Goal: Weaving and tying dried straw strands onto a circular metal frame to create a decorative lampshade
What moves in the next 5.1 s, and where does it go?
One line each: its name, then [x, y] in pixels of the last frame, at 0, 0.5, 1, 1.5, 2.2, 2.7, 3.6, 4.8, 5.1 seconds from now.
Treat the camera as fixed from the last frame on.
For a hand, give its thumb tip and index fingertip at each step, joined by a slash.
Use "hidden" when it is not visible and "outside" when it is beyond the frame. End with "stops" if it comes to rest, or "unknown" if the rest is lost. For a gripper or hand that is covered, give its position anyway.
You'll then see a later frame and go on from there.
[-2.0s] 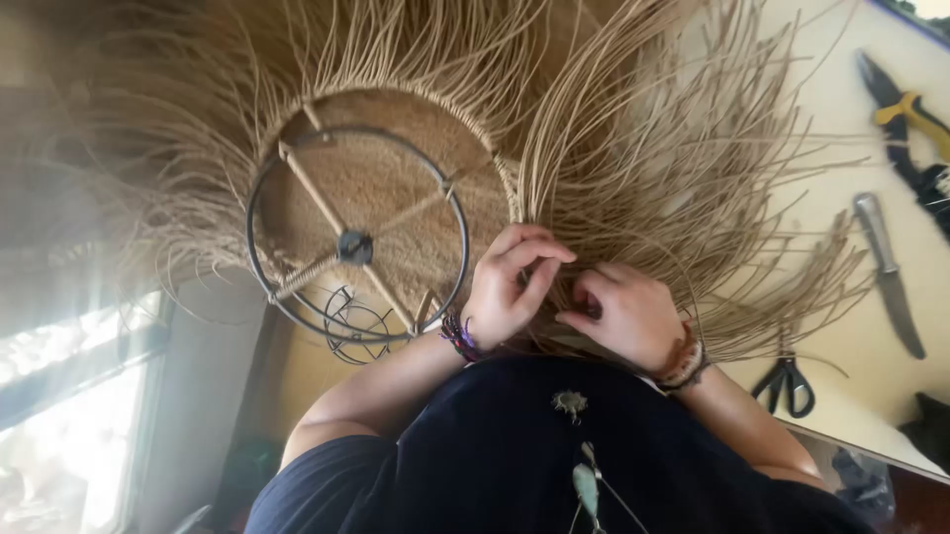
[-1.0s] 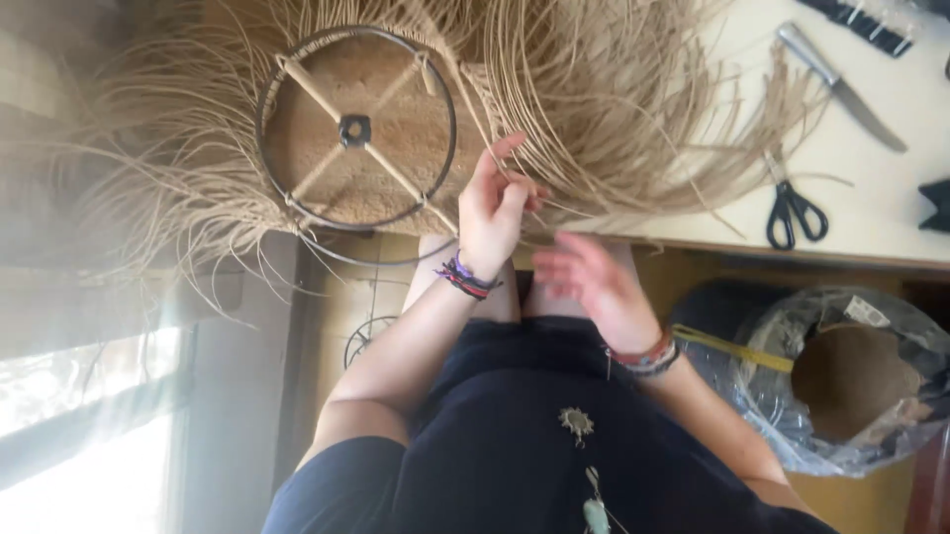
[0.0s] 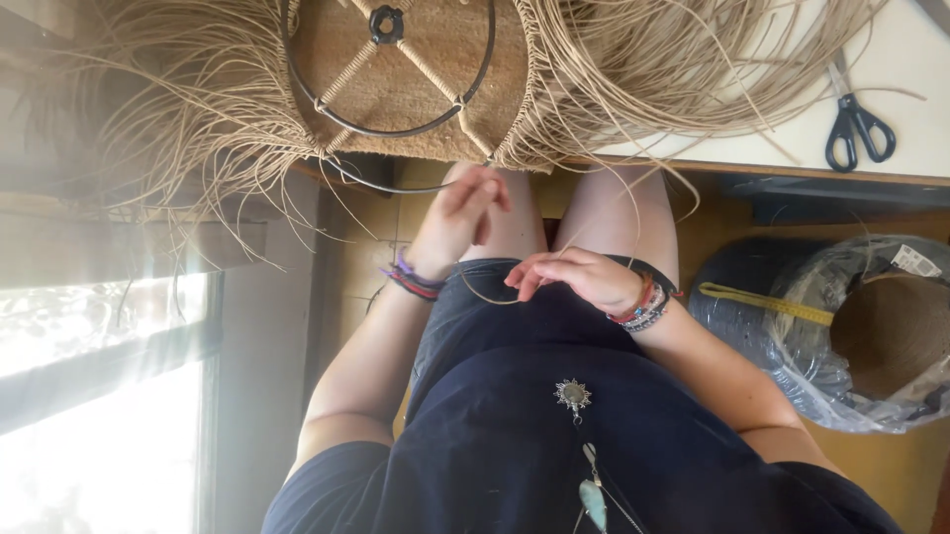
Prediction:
single straw strand: [497, 300] [530, 225] [541, 332] [533, 342] [541, 337] [540, 331] [478, 204] [470, 260] [486, 246]
left hand: [490, 182]/[504, 190] [543, 203]/[545, 228] [522, 211]/[526, 234] [522, 136]/[551, 155] [529, 144]/[575, 147] [456, 118]/[498, 113] [337, 171]/[361, 154] [467, 248]/[481, 240] [469, 156]/[469, 152]
right hand: [535, 266]/[521, 298] [602, 167]/[569, 140] [562, 204]/[553, 227] [536, 228]/[531, 247] [592, 207]/[577, 227] [606, 197]/[588, 214] [596, 233]/[601, 244] [474, 216]/[448, 200] [465, 195]/[460, 176]

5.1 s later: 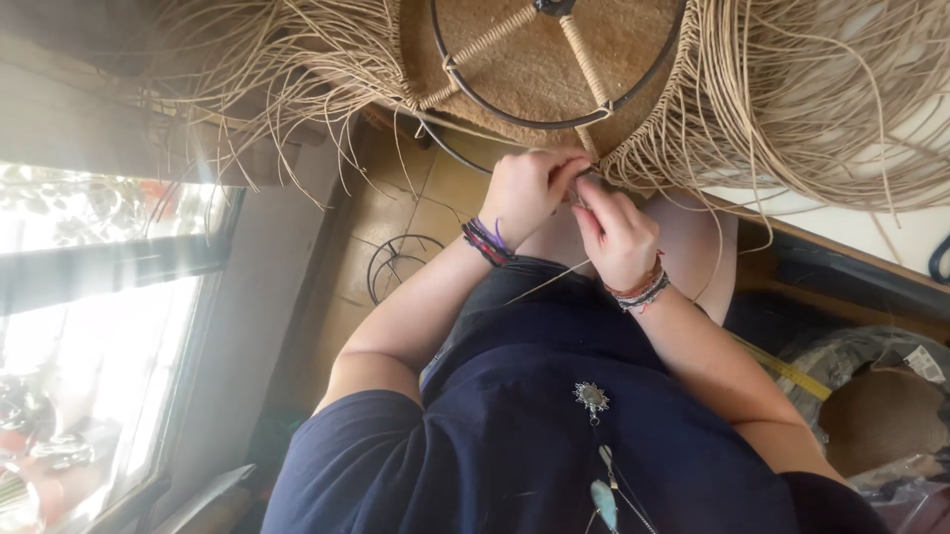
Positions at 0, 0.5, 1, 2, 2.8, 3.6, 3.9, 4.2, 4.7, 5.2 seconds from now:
single straw strand: [576, 264] [579, 229] [553, 220] [551, 191] [538, 259] [533, 226] [446, 217] [417, 132] hidden hidden
left hand: [589, 163]/[588, 157] [531, 227]/[513, 178] [528, 233]/[537, 215] [480, 96]/[490, 148] [538, 180]/[542, 208] [549, 189]/[543, 186] [422, 136]/[433, 132] [420, 130]/[420, 125] [587, 210]/[590, 206] [670, 260]/[675, 253]
right hand: [572, 205]/[574, 183] [575, 211]/[565, 213] [568, 212]/[558, 210] [558, 212]/[565, 234] [550, 196]/[544, 173] [550, 182]/[549, 175] [548, 179]/[550, 176] [557, 189]/[553, 174] [749, 249]/[729, 272] [794, 237]/[784, 239]

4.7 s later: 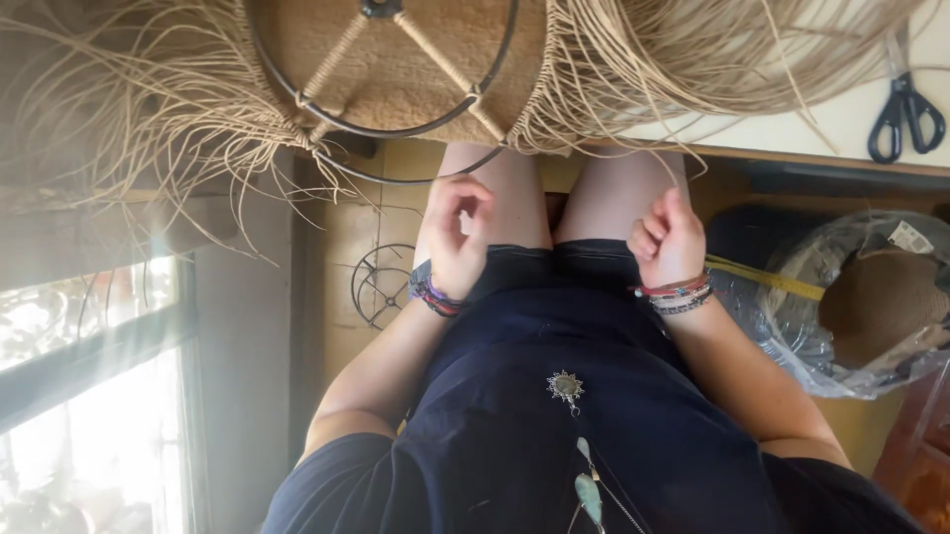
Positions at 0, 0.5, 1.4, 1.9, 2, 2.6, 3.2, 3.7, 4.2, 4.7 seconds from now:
single straw strand: hidden [666, 218] [603, 282] [577, 294] [576, 296] [569, 295] [502, 223] [490, 238] [484, 260] [501, 272]
left hand: [486, 197]/[488, 193] [587, 223]/[588, 216] [456, 160]/[486, 179] [526, 163]/[557, 141] [530, 164]/[564, 143] [543, 177]/[578, 160] [365, 141]/[384, 144] [295, 217]/[313, 224] [416, 187]/[410, 173] [475, 254]/[490, 233]
right hand: [672, 187]/[659, 216] [719, 162]/[710, 166] [807, 193]/[764, 172] [622, 260]/[604, 269] [619, 259]/[601, 268] [599, 258]/[579, 267] [571, 258]/[572, 272] [545, 241]/[543, 251] [439, 179]/[432, 148] [506, 230]/[478, 204]

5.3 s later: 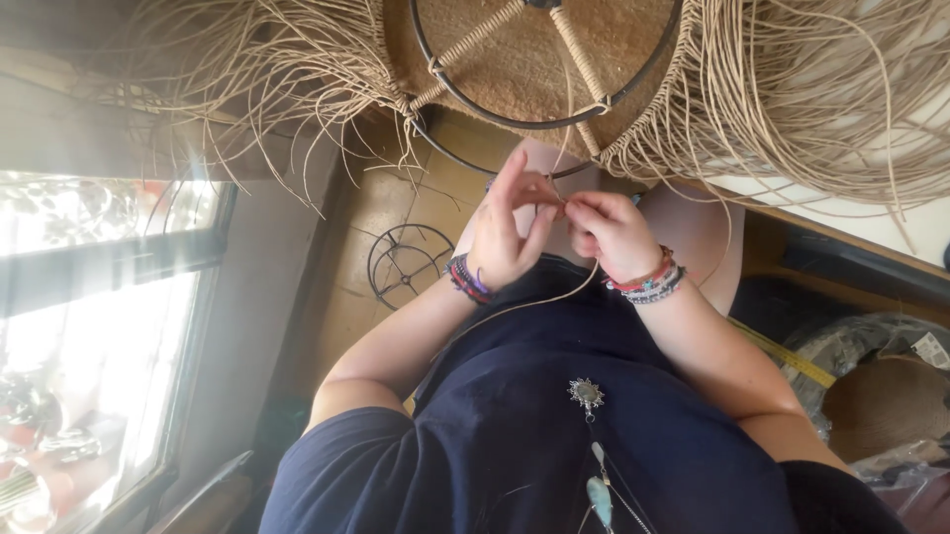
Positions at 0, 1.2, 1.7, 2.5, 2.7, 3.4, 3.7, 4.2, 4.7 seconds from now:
single straw strand: [572, 223] [543, 183] [543, 207] [479, 176] [453, 162] stops
single straw strand: hidden hidden hidden hidden hidden hidden hidden [686, 236] [642, 276]
left hand: [548, 209]/[519, 149] [448, 78]/[458, 128] [467, 171]/[496, 212] [482, 205]/[472, 222] [468, 196]/[460, 215] [632, 253]/[617, 262] [661, 244]/[643, 258] [599, 138]/[641, 123] [502, 172]/[530, 195]
right hand: [567, 204]/[560, 206] [557, 205]/[573, 223] [545, 224]/[536, 236] [515, 181]/[552, 182] [534, 188]/[540, 176] [861, 100]/[872, 95] [778, 114]/[783, 120] [753, 241]/[747, 235] [868, 240]/[845, 230]

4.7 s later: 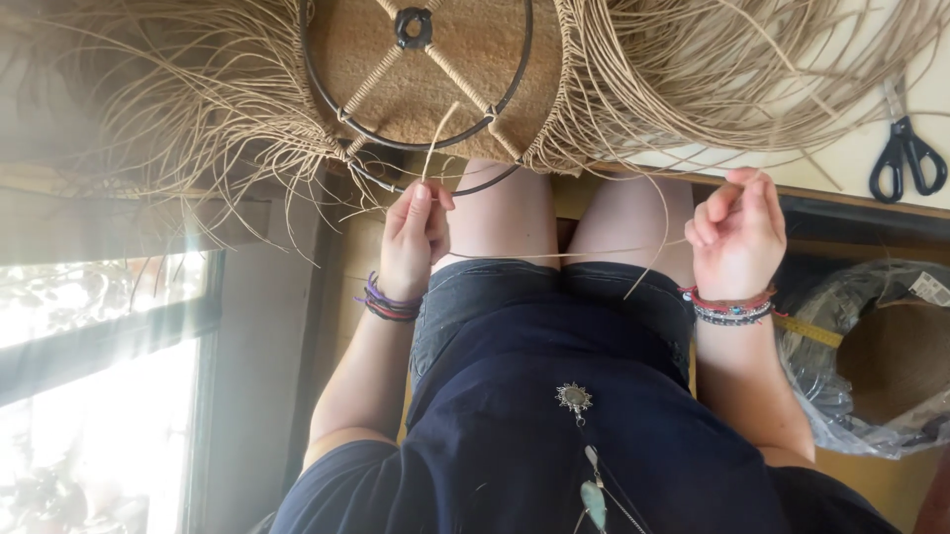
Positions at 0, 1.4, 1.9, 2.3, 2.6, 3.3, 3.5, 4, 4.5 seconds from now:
single straw strand: [564, 255] [531, 294] [531, 293] [471, 217] [480, 228] [481, 245] [486, 245] [508, 251] [518, 257]
left hand: [418, 187]/[451, 203] [472, 160]/[506, 156] [423, 148]/[453, 148] [370, 152]/[386, 157] [354, 160]/[363, 168] [476, 209]/[439, 164] [460, 188]/[452, 161] [510, 275]/[514, 263] [512, 161]/[502, 168]
right hand: [757, 182]/[733, 177] [561, 274]/[555, 294] [575, 260]/[560, 276] [551, 278]/[555, 290] [554, 265]/[559, 278] [464, 174]/[461, 170] [473, 177]/[478, 177] [515, 227]/[495, 220] [514, 200]/[506, 186]

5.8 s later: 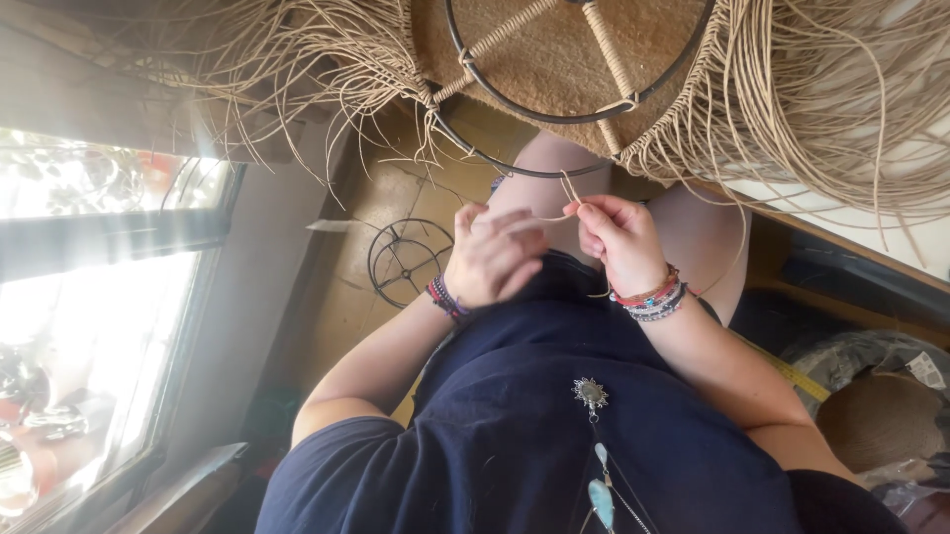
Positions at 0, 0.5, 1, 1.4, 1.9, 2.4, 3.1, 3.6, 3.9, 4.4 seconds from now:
circular metal lampshade frame with straw fringe: [564, 33] [564, 33] [564, 33] [564, 33] [564, 33] [564, 33] [544, 19] [541, 8] [529, 2] outside
single straw strand: [564, 217] [557, 207] [546, 197] [553, 180] [558, 176] [550, 187] [496, 178] [436, 152] [423, 119] [424, 116]
left hand: [540, 264]/[550, 245] [505, 256]/[510, 244] [508, 139]/[519, 181] [499, 78]/[488, 126] [489, 62]/[491, 104] [506, 195]/[517, 239] [458, 169]/[444, 199] [433, 168]/[436, 157] [396, 119]/[399, 100] [416, 117]/[427, 122]
right hand: [583, 207]/[567, 207] [582, 203]/[567, 198] [558, 200]/[556, 205] [562, 198]/[576, 221] [568, 216]/[579, 239] [542, 243]/[551, 244] [497, 171]/[546, 172] [498, 157]/[509, 158] [430, 134]/[446, 128] [425, 122]/[437, 124]

